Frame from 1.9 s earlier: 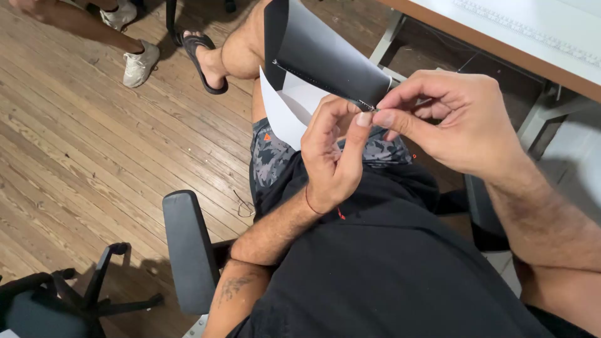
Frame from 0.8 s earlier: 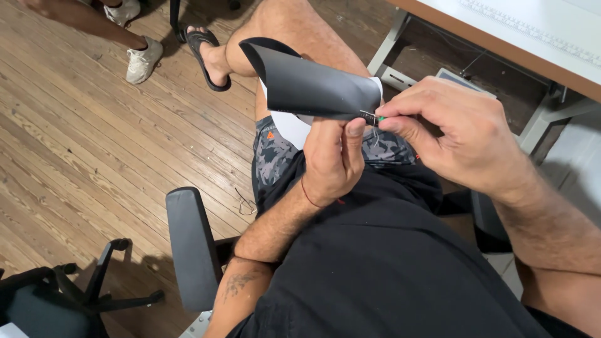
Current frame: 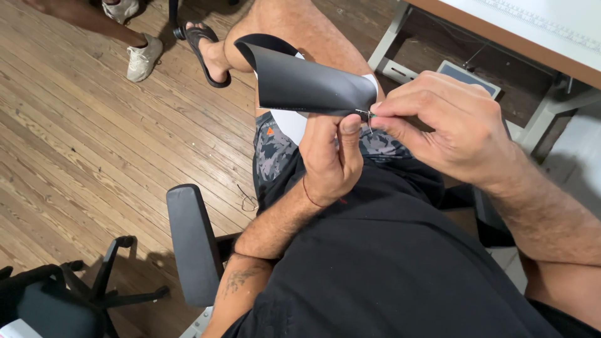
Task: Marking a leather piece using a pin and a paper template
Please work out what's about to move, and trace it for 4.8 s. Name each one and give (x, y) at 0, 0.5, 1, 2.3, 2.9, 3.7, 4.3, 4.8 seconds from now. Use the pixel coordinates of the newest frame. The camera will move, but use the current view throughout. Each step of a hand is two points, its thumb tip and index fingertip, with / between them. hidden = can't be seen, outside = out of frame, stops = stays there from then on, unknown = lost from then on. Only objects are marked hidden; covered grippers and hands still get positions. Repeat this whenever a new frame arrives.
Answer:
black and white stitched leather piece: (306, 86) (310, 93) (296, 79) (297, 86) (302, 90) (301, 89) (305, 91) (306, 93)
green-handled seam ripper: (372, 115) (373, 114) (385, 97) (370, 112) (370, 117) (363, 112) stops
left hand: (350, 123)/(353, 126) (356, 124)/(359, 127) (329, 113)/(338, 122) (338, 121)/(343, 130) (344, 125)/(351, 135) (330, 118)/(350, 125) (343, 120)/(356, 128) (343, 119)/(354, 130)
right hand: (370, 120)/(378, 111) (374, 122)/(381, 108) (388, 101)/(397, 93) (380, 111)/(379, 110) (377, 112)/(375, 113) (367, 113)/(365, 106) (369, 120)/(368, 112) (368, 115)/(362, 110)

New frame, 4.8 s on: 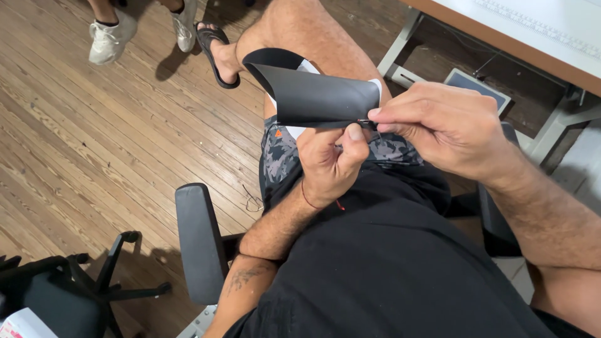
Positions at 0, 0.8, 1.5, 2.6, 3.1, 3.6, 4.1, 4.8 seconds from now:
black and white stitched leather piece: (317, 99) (308, 94) (314, 96) (328, 82) (319, 72) (302, 66) (306, 84) (304, 90)
green-handled seam ripper: (372, 121) (372, 121) (367, 123) hidden outside outside (409, 98) (401, 96)
left hand: (353, 125)/(363, 136) (343, 125)/(353, 138) (351, 126)/(360, 142) (363, 128)/(355, 157) (322, 100)/(313, 124) (360, 101)/(356, 108) (379, 102)/(374, 101) (381, 107)/(371, 109)
right hand: (378, 122)/(372, 117) (380, 129)/(376, 118) (375, 127)/(371, 118) outside/(342, 15) outside outside (407, 100)/(417, 94) (404, 99)/(411, 92)

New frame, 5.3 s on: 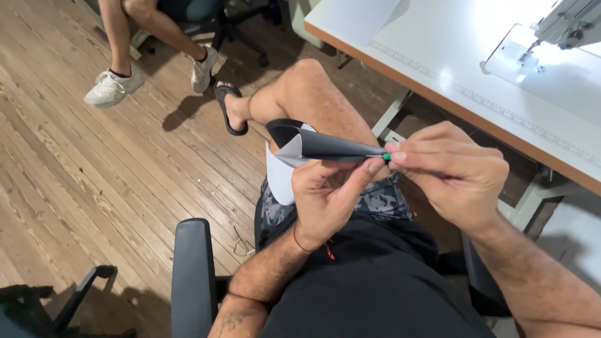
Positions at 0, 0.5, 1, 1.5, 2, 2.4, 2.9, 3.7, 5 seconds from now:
black and white stitched leather piece: (312, 148) (312, 153) (317, 150) (320, 147) (320, 136) (318, 138) (318, 143) stops
green-handled seam ripper: (387, 157) (379, 157) (378, 162) (378, 154) (371, 152) (372, 156) (371, 163) (374, 164) (364, 161)
left hand: (378, 163)/(376, 158) (377, 168)/(377, 161) (382, 173)/(385, 167) (374, 161)/(376, 164) (367, 158)/(362, 156) (343, 157)/(337, 183) (346, 164)/(339, 187) (349, 166)/(341, 191) (348, 166)/(337, 192)
right hand: (389, 161)/(395, 155) (384, 163)/(388, 157) (386, 173)/(386, 161) (381, 166)/(387, 153) (373, 156)/(374, 150) (371, 162)/(374, 156) (371, 170)/(376, 161) (374, 170)/(379, 161) (365, 164)/(367, 158)

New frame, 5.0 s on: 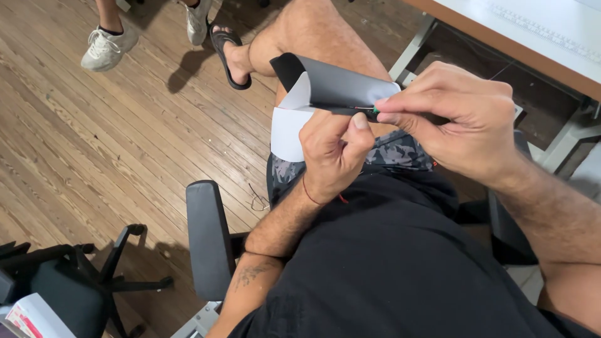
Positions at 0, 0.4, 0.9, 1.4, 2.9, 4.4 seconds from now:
black and white stitched leather piece: (321, 92) (320, 91) (321, 91) (339, 89) (322, 83) (385, 67)
green-handled seam ripper: (376, 109) (372, 110) (370, 109) hidden (456, 123) (516, 26)
left hand: (357, 116)/(346, 147) (362, 116)/(360, 138) (365, 114)/(366, 127) (371, 123)/(358, 149) (373, 123)/(371, 118) (402, 44)/(405, 32)
right hand: (377, 112)/(379, 104) (372, 114)/(376, 106) (373, 103)/(371, 104) (419, 30)/(398, 31) (379, 140)/(440, 131) (420, 38)/(490, 58)

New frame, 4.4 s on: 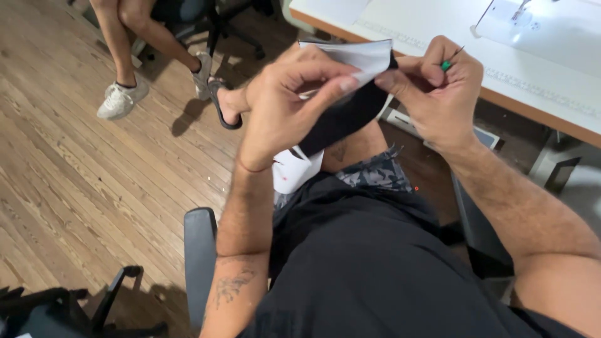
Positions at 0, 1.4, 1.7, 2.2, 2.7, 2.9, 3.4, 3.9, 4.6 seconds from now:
black and white stitched leather piece: (349, 99) (352, 119) (318, 128) (296, 149) (290, 153) (295, 153) (299, 145) (301, 144) (284, 145)
green-handled seam ripper: (446, 65) (440, 21) (462, 23) (334, 121) (323, 135) (323, 133) (377, 93) (361, 125) (338, 130)
left hand: (356, 80)/(358, 72) (325, 94)/(337, 77) (295, 96)/(278, 118) (273, 127)/(282, 133) (272, 130)/(279, 142) (276, 131)/(279, 143) (273, 119)/(279, 138) (273, 120)/(270, 143) (252, 109)/(258, 126)
right hand: (377, 76)/(431, 89) (375, 43)/(433, 54) (467, 29)/(441, 44) (334, 118)/(333, 113) (325, 129)/(321, 128) (323, 129)/(324, 126) (377, 123)/(344, 93) (336, 138)/(337, 143) (353, 110)/(326, 117)

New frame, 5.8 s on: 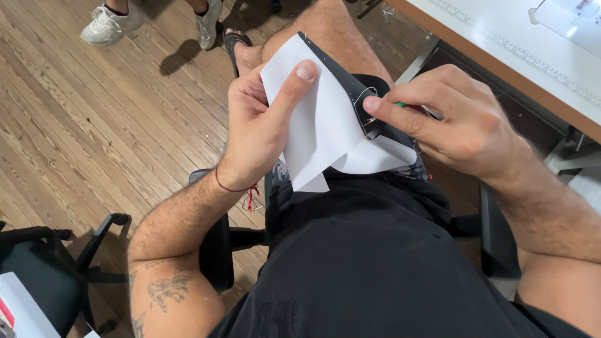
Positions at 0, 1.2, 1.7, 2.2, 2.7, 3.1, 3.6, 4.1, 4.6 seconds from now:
black and white stitched leather piece: (331, 117) (350, 112) (362, 127) (354, 129) stops
green-handled seam ripper: (399, 105) (422, 88) (405, 86) (400, 116) (398, 123) (395, 123) (395, 121) (396, 118) (395, 114)
left hand: (305, 69)/(309, 91) (347, 97)/(321, 62) (374, 107)/(373, 75) (364, 97)/(356, 85) (358, 102)/(354, 99) (355, 98)/(352, 100) (357, 100)/(351, 101) (354, 101)/(352, 100) (353, 104)/(352, 100)
right hand: (390, 100)/(369, 100) (382, 86)/(386, 94) (388, 92)/(374, 94) (387, 121)/(406, 103) (396, 118)/(407, 117) (393, 114)/(400, 112) (400, 114)/(399, 112) (401, 114)/(401, 111) (401, 111)/(403, 107)

